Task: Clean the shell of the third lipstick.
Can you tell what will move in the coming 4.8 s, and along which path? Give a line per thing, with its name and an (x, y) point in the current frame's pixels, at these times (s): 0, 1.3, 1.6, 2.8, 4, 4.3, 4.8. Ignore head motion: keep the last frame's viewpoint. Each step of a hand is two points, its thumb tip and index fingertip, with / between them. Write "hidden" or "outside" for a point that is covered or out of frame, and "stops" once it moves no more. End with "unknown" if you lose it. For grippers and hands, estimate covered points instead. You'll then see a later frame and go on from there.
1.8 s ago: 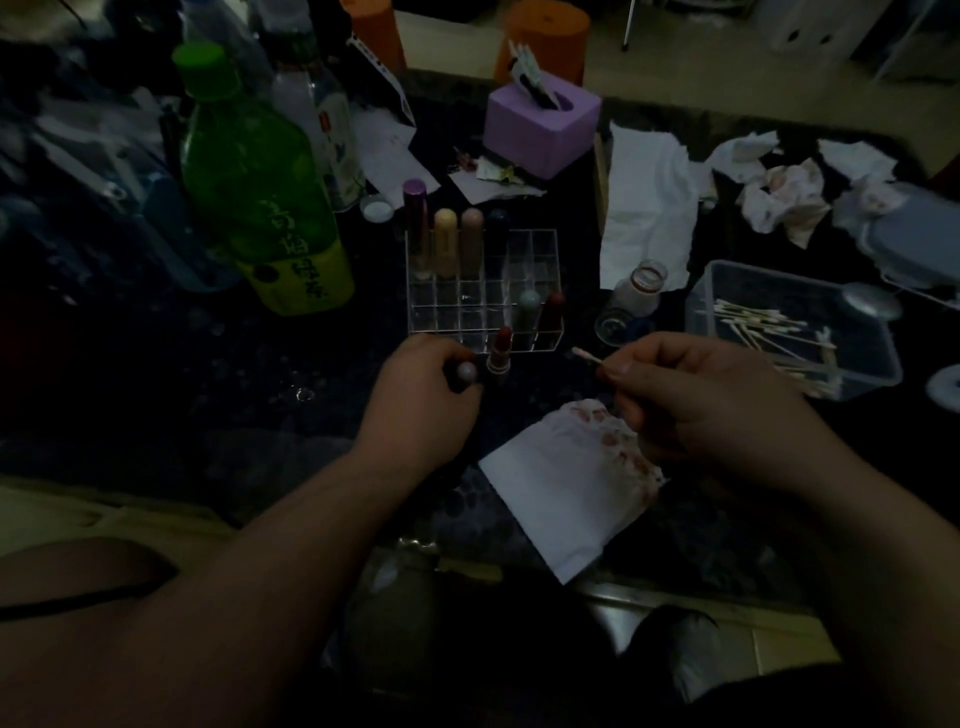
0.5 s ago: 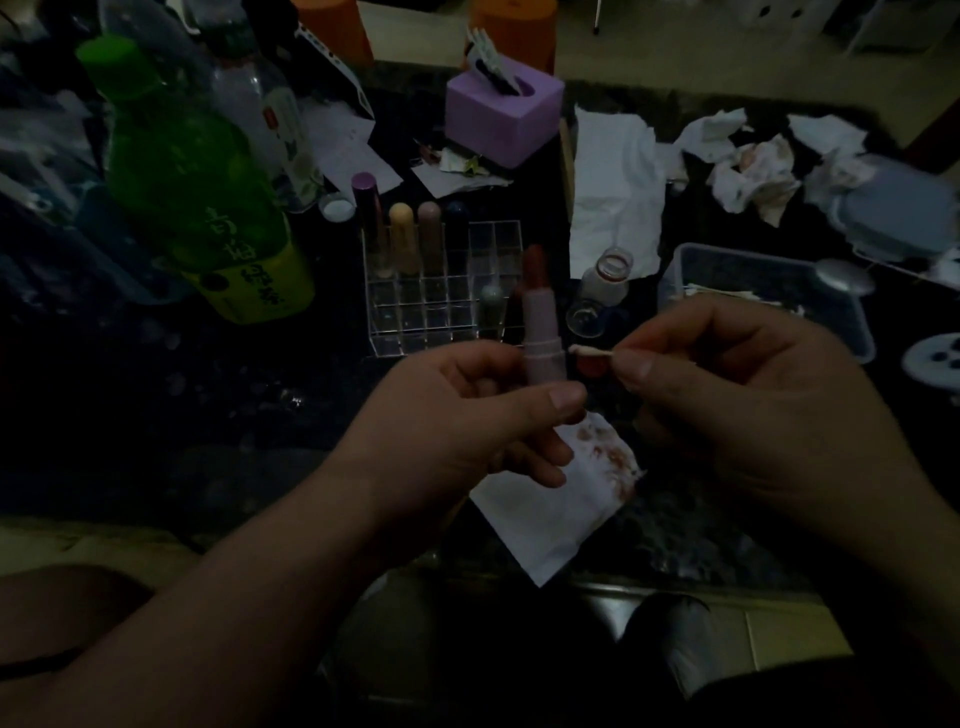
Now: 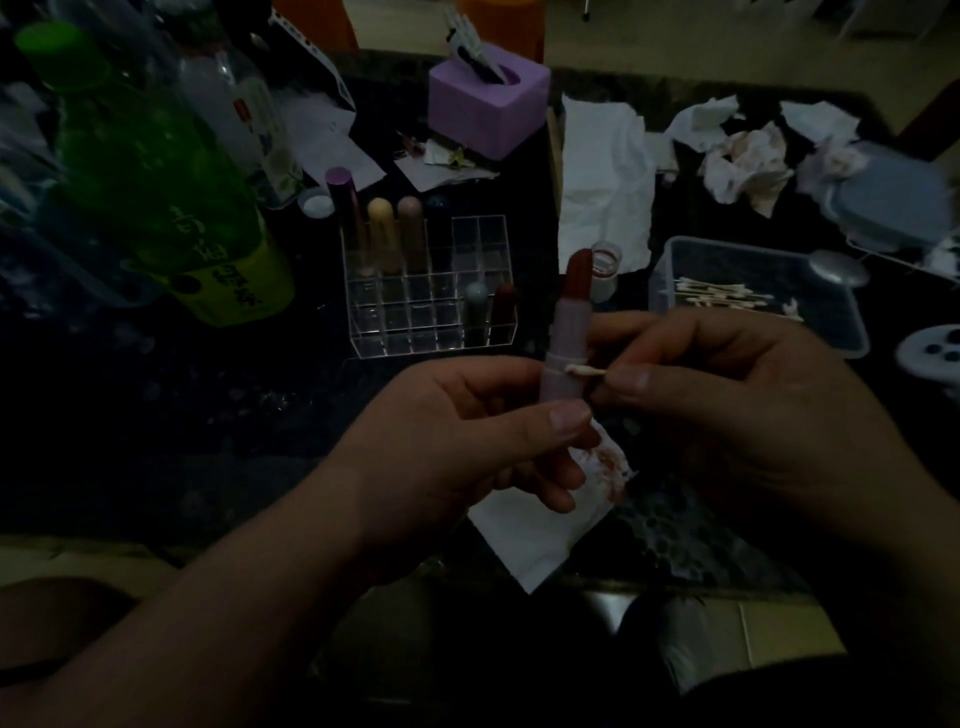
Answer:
lilac lipstick body with red bullet: (567, 345) (584, 363) (570, 358) (563, 374) (571, 380) (549, 378) (584, 385)
cotton swab: (595, 372) (592, 384) (593, 382) (571, 403) (576, 405) (587, 395) (587, 394)
left hand: (572, 421)/(596, 409) (566, 427)/(602, 428) (588, 444)/(579, 412) (604, 473)/(556, 449) (600, 458)/(601, 408) (591, 469)/(562, 448) (590, 454)/(604, 458)
right hand: (616, 387)/(608, 390) (602, 402)/(606, 409) (619, 404)/(614, 419) (592, 417)/(588, 433) (600, 412)/(593, 426) (599, 415)/(604, 431) (613, 410)/(607, 424)

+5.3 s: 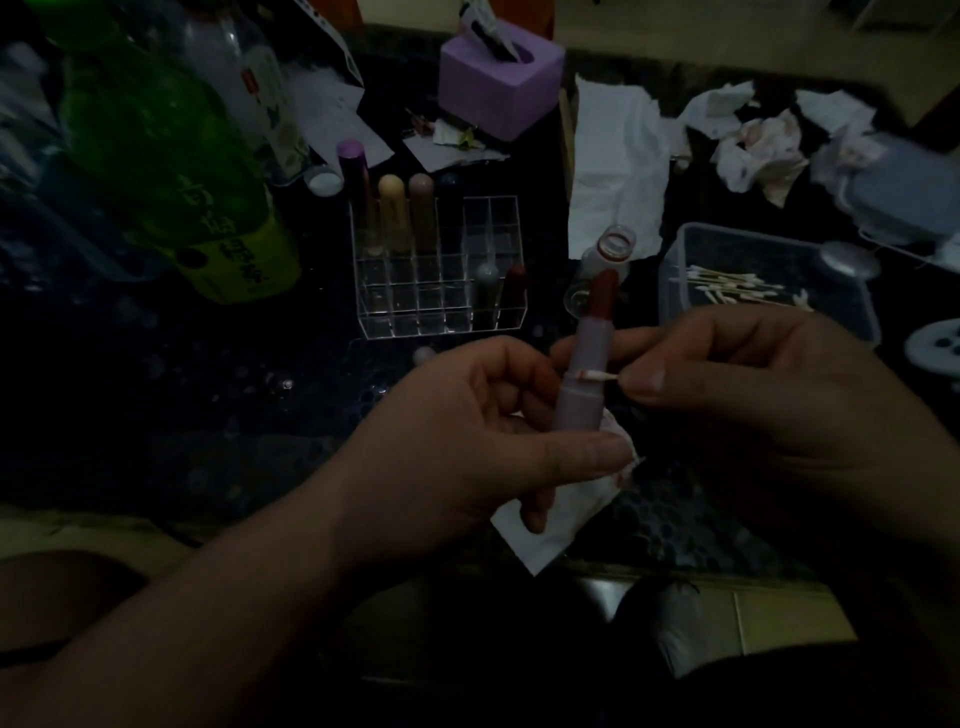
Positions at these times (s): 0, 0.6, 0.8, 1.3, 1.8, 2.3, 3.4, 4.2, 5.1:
lilac lipstick body with red bullet: (588, 368) (589, 374) (591, 375) (590, 374) (491, 335) (445, 302) (531, 384) (550, 363) (560, 365)
cotton swab: (607, 377) (597, 384) (602, 383) (599, 386) (639, 332) (604, 351) (612, 360) hidden hidden
folded white tissue with lipstick stains: (561, 513) (561, 513) (561, 513) (561, 513) (561, 513) (561, 513) (559, 515) (567, 481) (593, 495)
left hand: (619, 464)/(595, 411) (623, 472)/(591, 430) (616, 447)/(629, 463) (623, 444)/(622, 468) (529, 383)/(524, 389) (481, 351)/(479, 340) (550, 469)/(547, 424) (572, 428)/(564, 397) (574, 450)/(581, 406)
right hand: (619, 407)/(630, 411) (608, 414)/(623, 415) (630, 402)/(632, 416) (629, 399)/(627, 409) (647, 328)/(653, 347) (599, 345)/(604, 354) (594, 438)/(559, 429) (576, 379)/(570, 392) (570, 407)/(545, 395)

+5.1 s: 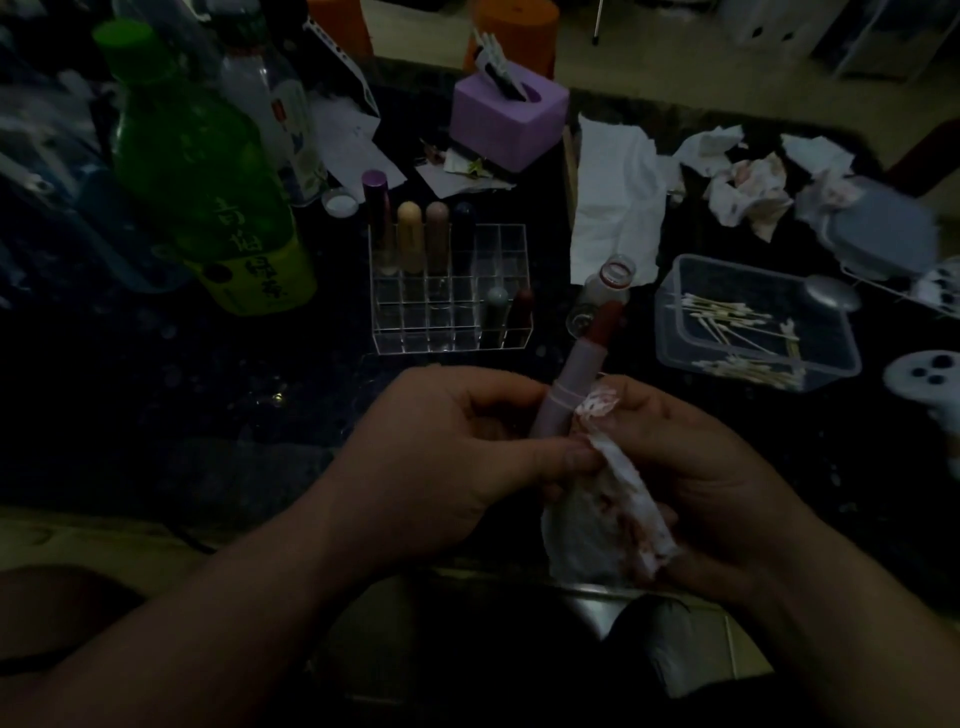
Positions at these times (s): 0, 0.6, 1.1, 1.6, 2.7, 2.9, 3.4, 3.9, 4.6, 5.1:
lilac lipstick body with red bullet: (571, 383) (601, 373) (602, 375) (589, 396) (611, 378) (612, 387) (614, 397) (592, 405) (485, 335) (499, 360)
folded white tissue with lipstick stains: (605, 500) (565, 463) (569, 463) (601, 489) (608, 480) (595, 478) (589, 476) (594, 484) (572, 437) (608, 487)
left hand: (585, 460)/(589, 421) (567, 420)/(609, 385) (575, 437)/(602, 404) (585, 469)/(552, 427) (591, 440)/(606, 413) (593, 451)/(612, 412) (596, 460)/(585, 422) (596, 463)/(558, 423) (496, 371)/(492, 342) (505, 375)/(497, 350)
right hand: (584, 420)/(554, 410) (573, 429)/(561, 387) (595, 414)/(555, 389) (573, 449)/(539, 404) (617, 415)/(578, 398) (613, 421)/(559, 392) (614, 410)/(567, 383) (589, 441)/(567, 421) (599, 391)/(587, 400) (607, 415)/(635, 455)

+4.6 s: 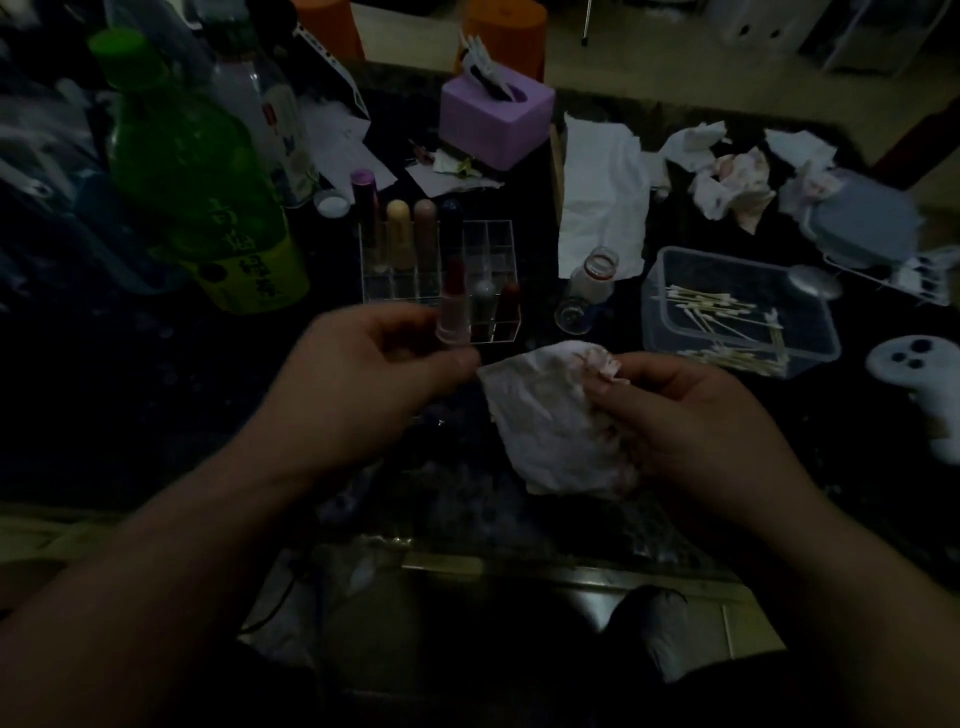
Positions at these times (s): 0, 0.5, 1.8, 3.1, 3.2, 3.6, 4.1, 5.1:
lilac lipstick body with red bullet: (454, 311) (478, 346) stops
lilac lipstick cap: hidden hidden (410, 368) (554, 401) (564, 413) (566, 415) (561, 405) (545, 416)
folded white tissue with lipstick stains: (555, 420) (593, 469) (594, 462) (647, 510) (647, 517) (626, 428) (620, 478) (612, 503)
left hand: (481, 358)/(477, 331) (493, 366)/(485, 342) (438, 364)/(420, 354) (572, 428)/(530, 392) (570, 442)/(554, 423) (566, 384)/(595, 450) (567, 377)/(558, 437) (545, 398)/(533, 447)
right hand: (580, 376)/(569, 385) (590, 401)/(618, 437) (583, 398)/(610, 437) (580, 451)/(538, 429) (586, 437)/(534, 429) (568, 437)/(552, 425) (579, 417)/(556, 414) (556, 422)/(523, 446)

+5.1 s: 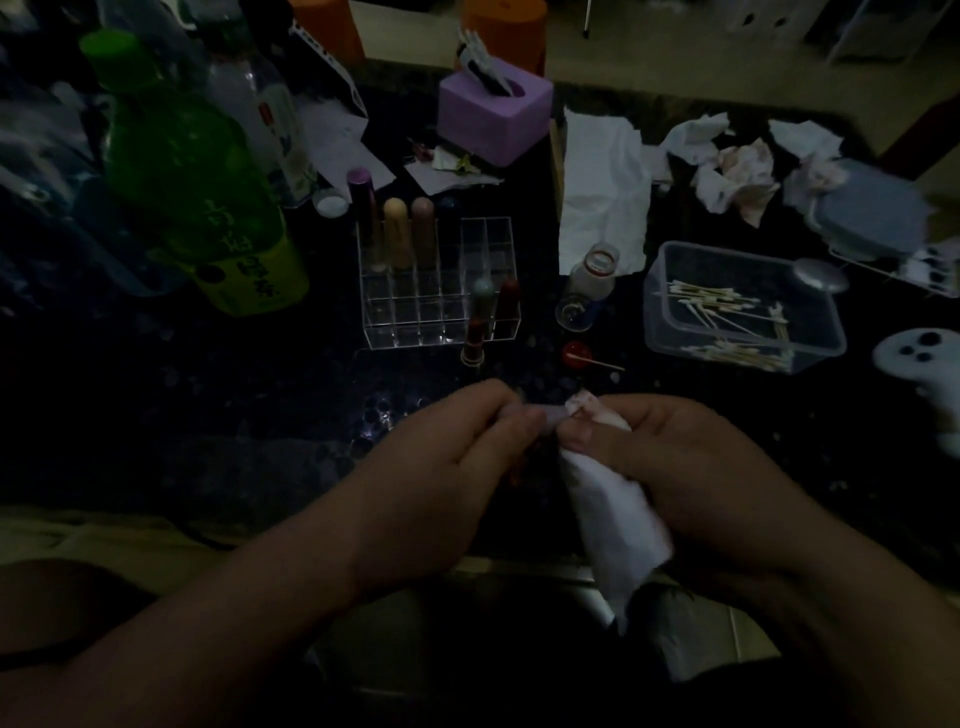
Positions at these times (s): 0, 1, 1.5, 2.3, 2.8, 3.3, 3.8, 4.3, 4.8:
lilac lipstick body with red bullet: (474, 347) (474, 347) (474, 347) (454, 336) (493, 365) (539, 366) (535, 375) stops
lilac lipstick cap: (542, 416) (434, 390) (388, 379) (377, 352) hidden hidden hidden hidden hidden
folded white tissue with lipstick stains: (610, 503) (540, 496) (531, 484) stops
left hand: (542, 397)/(532, 446) (500, 434)/(472, 456) (387, 359)/(364, 382) (417, 348)/(415, 326) (499, 353)/(524, 375) (547, 347)/(571, 351) (545, 346)/(561, 353) (539, 343)/(555, 371) (537, 341)/(552, 333)
right hand: (553, 421)/(521, 446) (587, 432)/(598, 451) (532, 389)/(547, 369) (446, 378)/(448, 374) (507, 422)/(506, 440) (511, 420)/(542, 411) (508, 416)/(540, 417) (511, 408)/(517, 423) (510, 401)/(520, 413)

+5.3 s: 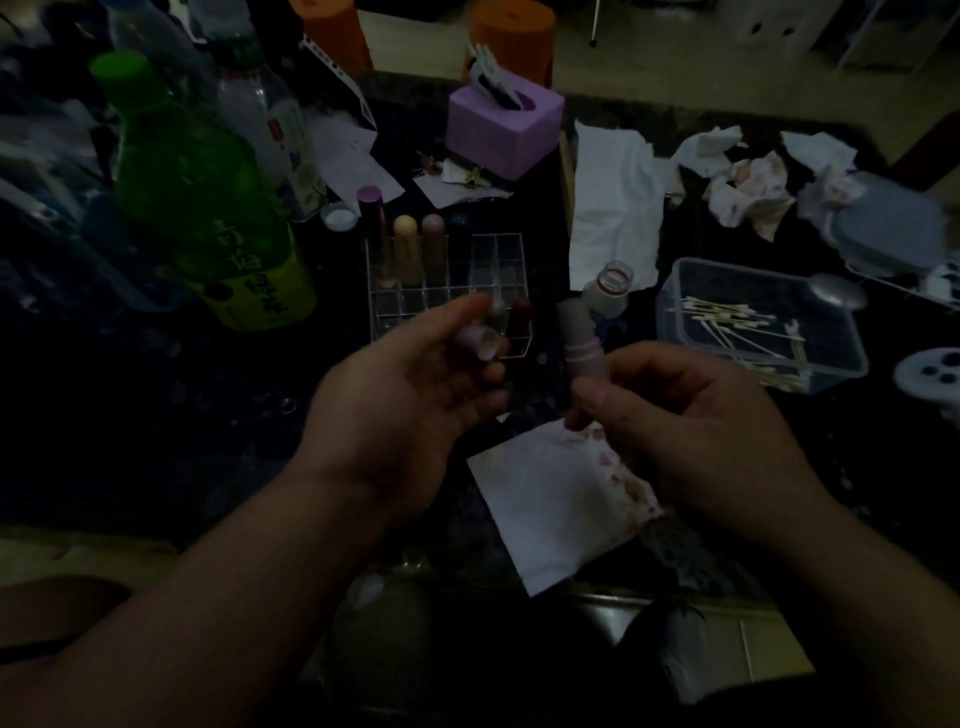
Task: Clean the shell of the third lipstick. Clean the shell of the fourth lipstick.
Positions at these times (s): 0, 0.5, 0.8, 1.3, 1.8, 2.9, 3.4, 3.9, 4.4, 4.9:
lilac lipstick body with red bullet: (582, 348) (550, 402) (550, 394) (545, 417) (505, 420) hidden hidden hidden (467, 328) (467, 328)
lilac lipstick cap: (478, 341) (499, 349) (520, 346) (523, 345) (506, 350) hidden hidden hidden (467, 307) (467, 307)
dark blue lipstick body: (458, 263) (458, 263) (458, 263) (458, 263) (458, 263) (458, 263) (488, 305) (535, 370) (538, 418) (545, 399)
dark blue lipstick cap: (459, 227) (459, 227) (459, 227) (459, 227) (459, 227) (459, 227) (457, 222) (530, 337) (502, 361) (442, 321)
left hand: (469, 308)/(501, 304) (504, 348)/(498, 322) (515, 360)/(522, 312) (511, 377)/(522, 311) (499, 403)/(500, 306) (376, 298)/(385, 329) (389, 299)/(392, 334) (502, 403)/(495, 336) (512, 364)/(525, 366) (442, 307)/(441, 281)
right hand: (590, 385)/(574, 394) (546, 421)/(557, 438) (538, 413)/(532, 410) (545, 403)/(536, 446) (521, 395)/(513, 385) (437, 260)/(463, 208) (453, 229)/(456, 203) (505, 361)/(532, 259) (518, 442)/(528, 460) (530, 415)/(549, 456)

